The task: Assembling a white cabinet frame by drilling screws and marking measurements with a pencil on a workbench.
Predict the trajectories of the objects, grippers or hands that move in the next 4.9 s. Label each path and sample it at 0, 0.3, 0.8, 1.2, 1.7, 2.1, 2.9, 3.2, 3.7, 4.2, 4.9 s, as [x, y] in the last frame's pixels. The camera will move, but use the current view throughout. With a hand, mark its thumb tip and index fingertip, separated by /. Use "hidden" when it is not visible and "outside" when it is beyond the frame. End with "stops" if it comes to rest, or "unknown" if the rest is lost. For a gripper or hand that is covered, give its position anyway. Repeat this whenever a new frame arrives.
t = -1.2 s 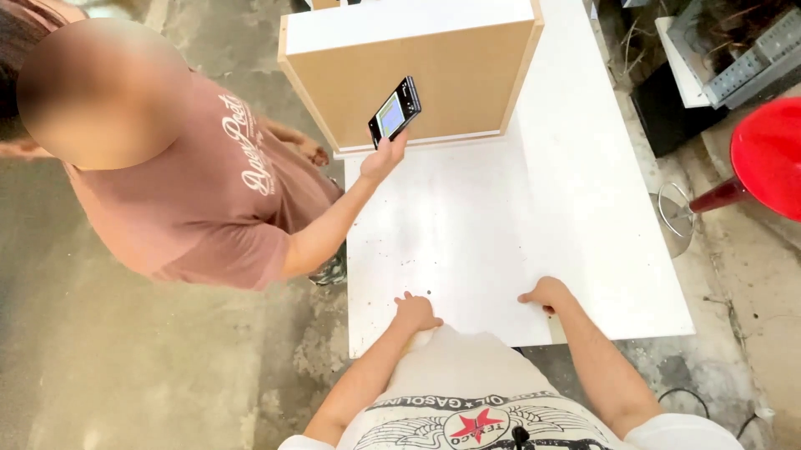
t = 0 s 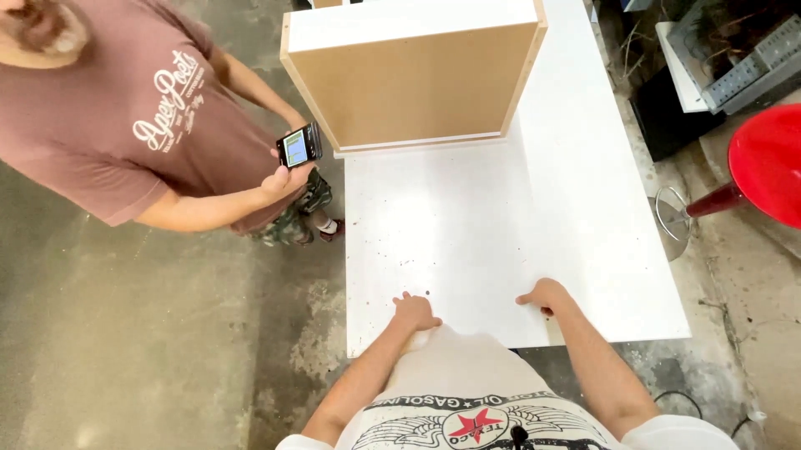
right hand: [520, 302]/[539, 304] [520, 302]/[539, 303] [520, 302]/[538, 304] [520, 301]/[539, 305] [520, 302]/[539, 305] [519, 302]/[538, 304] [520, 301]/[538, 303] [519, 301]/[538, 301] [519, 300]/[536, 302] [518, 298]/[537, 297] [492, 253]/[509, 207]

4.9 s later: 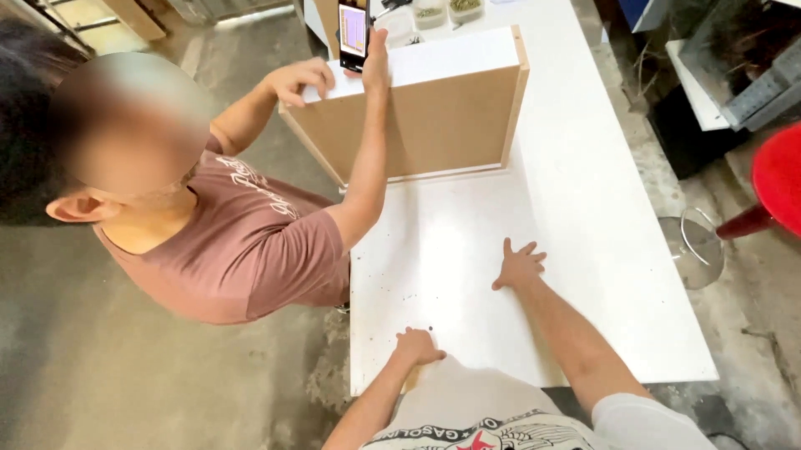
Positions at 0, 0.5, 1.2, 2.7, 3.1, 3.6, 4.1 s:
left hand: [446, 355]/[425, 347] [449, 350]/[428, 343] [429, 342]/[423, 341] [407, 367]/[403, 306] [410, 363]/[404, 306] [417, 355]/[398, 306] [326, 67]/[335, 40]
right hand: [493, 288]/[509, 241] [490, 284]/[508, 237] [494, 288]/[510, 243] [502, 327]/[521, 274] [503, 327]/[522, 273] [504, 324]/[511, 289] [556, 389]/[552, 393]

